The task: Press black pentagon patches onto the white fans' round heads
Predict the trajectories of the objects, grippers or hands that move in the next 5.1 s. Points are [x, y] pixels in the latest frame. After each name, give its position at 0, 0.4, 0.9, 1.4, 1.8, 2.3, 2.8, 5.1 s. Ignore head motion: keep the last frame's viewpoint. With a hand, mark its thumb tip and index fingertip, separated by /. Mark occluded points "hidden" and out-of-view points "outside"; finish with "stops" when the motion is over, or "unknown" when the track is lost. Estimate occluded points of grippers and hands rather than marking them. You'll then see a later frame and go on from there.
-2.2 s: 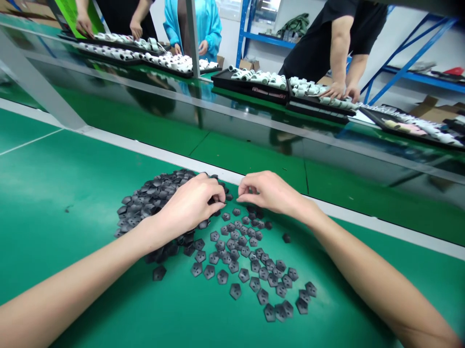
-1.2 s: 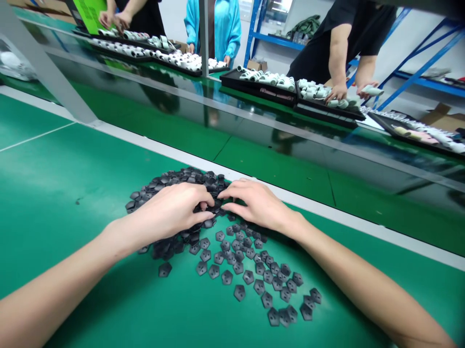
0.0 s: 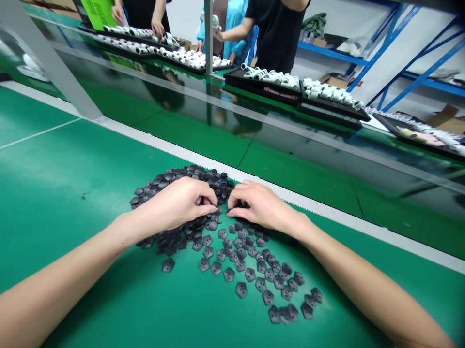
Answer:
left hand: [213, 207]/[214, 210] [230, 213]/[227, 219] [230, 212]/[226, 217] [229, 200]/[225, 206] [226, 197]/[222, 203] [217, 228]/[222, 227] [226, 205]/[225, 209] unknown
right hand: [227, 215]/[231, 212] [249, 197]/[249, 199] [262, 195]/[258, 197] [265, 194]/[262, 203] [262, 202]/[260, 207] [268, 199]/[267, 205] [249, 210]/[246, 215] [207, 223]/[210, 214]

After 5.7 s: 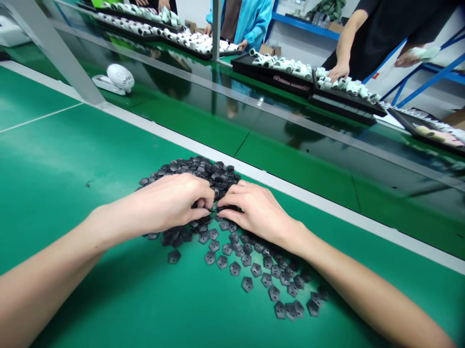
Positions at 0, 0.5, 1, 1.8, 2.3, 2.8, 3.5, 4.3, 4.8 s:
left hand: [202, 208]/[204, 213] [202, 201]/[205, 205] [203, 200]/[205, 202] [238, 191]/[232, 194] [233, 214]/[230, 208] [220, 235]/[229, 213] [229, 184]/[226, 188] [248, 157]/[242, 161] [217, 152]/[217, 157]
right hand: [217, 214]/[216, 209] [220, 205]/[219, 206] [226, 216]/[226, 211] [260, 184]/[260, 186] [252, 193]/[253, 196] [240, 185]/[236, 184] [258, 186]/[254, 186] [242, 185]/[237, 184] [236, 190]/[236, 188]

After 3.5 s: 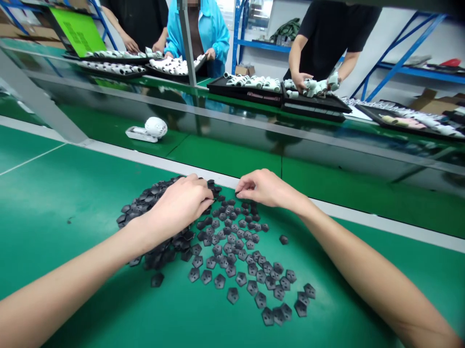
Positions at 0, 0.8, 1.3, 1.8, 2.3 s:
left hand: [210, 199]/[209, 203] [220, 172]/[218, 175] [188, 172]/[191, 176] [184, 170]/[188, 175] [174, 152]/[174, 155]
right hand: [239, 196]/[236, 197] [223, 197]/[219, 197] [218, 203]/[219, 202] [213, 203]/[218, 203] [222, 185]/[224, 190]

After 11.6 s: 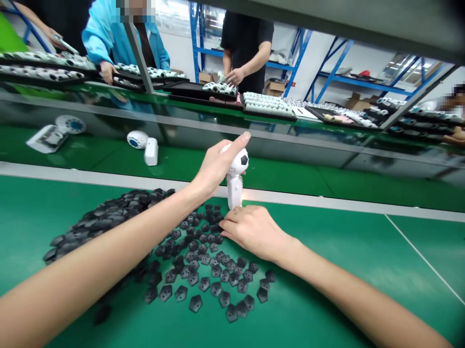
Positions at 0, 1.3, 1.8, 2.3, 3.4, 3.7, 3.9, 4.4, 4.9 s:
white handheld fan with round head: [235, 174] [242, 238] [239, 248] [247, 249] stops
black pentagon patch: [244, 159] [230, 181] [231, 186] [232, 179] [231, 178] [230, 178] [231, 179] [231, 179] [232, 184]
left hand: [254, 134]/[239, 156] [243, 172]/[234, 182] [248, 177]/[236, 189] [246, 170]/[238, 180] [244, 167]/[237, 177] [243, 166]/[237, 177] [244, 166]/[237, 179] [244, 167]/[238, 178] [245, 171]/[237, 186]
right hand: [224, 230]/[226, 230] [235, 200]/[242, 207] [231, 207]/[241, 213] [239, 196]/[248, 205] [239, 197]/[249, 207] [239, 197]/[248, 207] [237, 197]/[249, 207] [238, 198]/[248, 208] [233, 204]/[247, 210]

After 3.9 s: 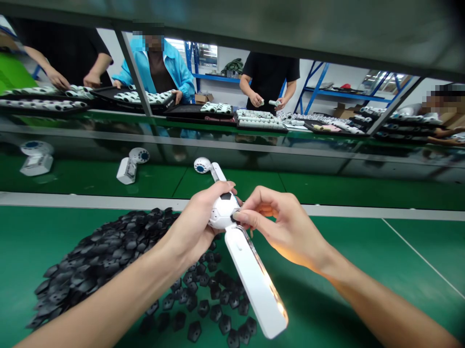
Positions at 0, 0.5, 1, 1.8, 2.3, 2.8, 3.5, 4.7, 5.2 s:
white handheld fan with round head: [247, 261] [246, 260] [245, 263] [239, 273] [239, 199] [242, 205] [193, 206] hidden [219, 224]
black pentagon patch: [226, 196] [226, 197] [227, 201] [233, 205] [242, 177] hidden hidden hidden hidden
black pentagon patch: [235, 216] [235, 216] [236, 218] [239, 227] [240, 211] [240, 199] hidden hidden hidden
left hand: [237, 184]/[232, 195] [237, 185]/[233, 195] [239, 189]/[232, 203] [247, 192]/[232, 210] [260, 181]/[252, 181] [254, 178]/[251, 186] [217, 264]/[229, 229] unknown
right hand: [232, 214]/[244, 223] [233, 215]/[243, 224] [228, 221]/[243, 227] [229, 233]/[252, 231] [280, 270]/[280, 273] [283, 278]/[281, 291] [218, 252]/[242, 235] outside/[221, 265] [233, 333]/[209, 264]

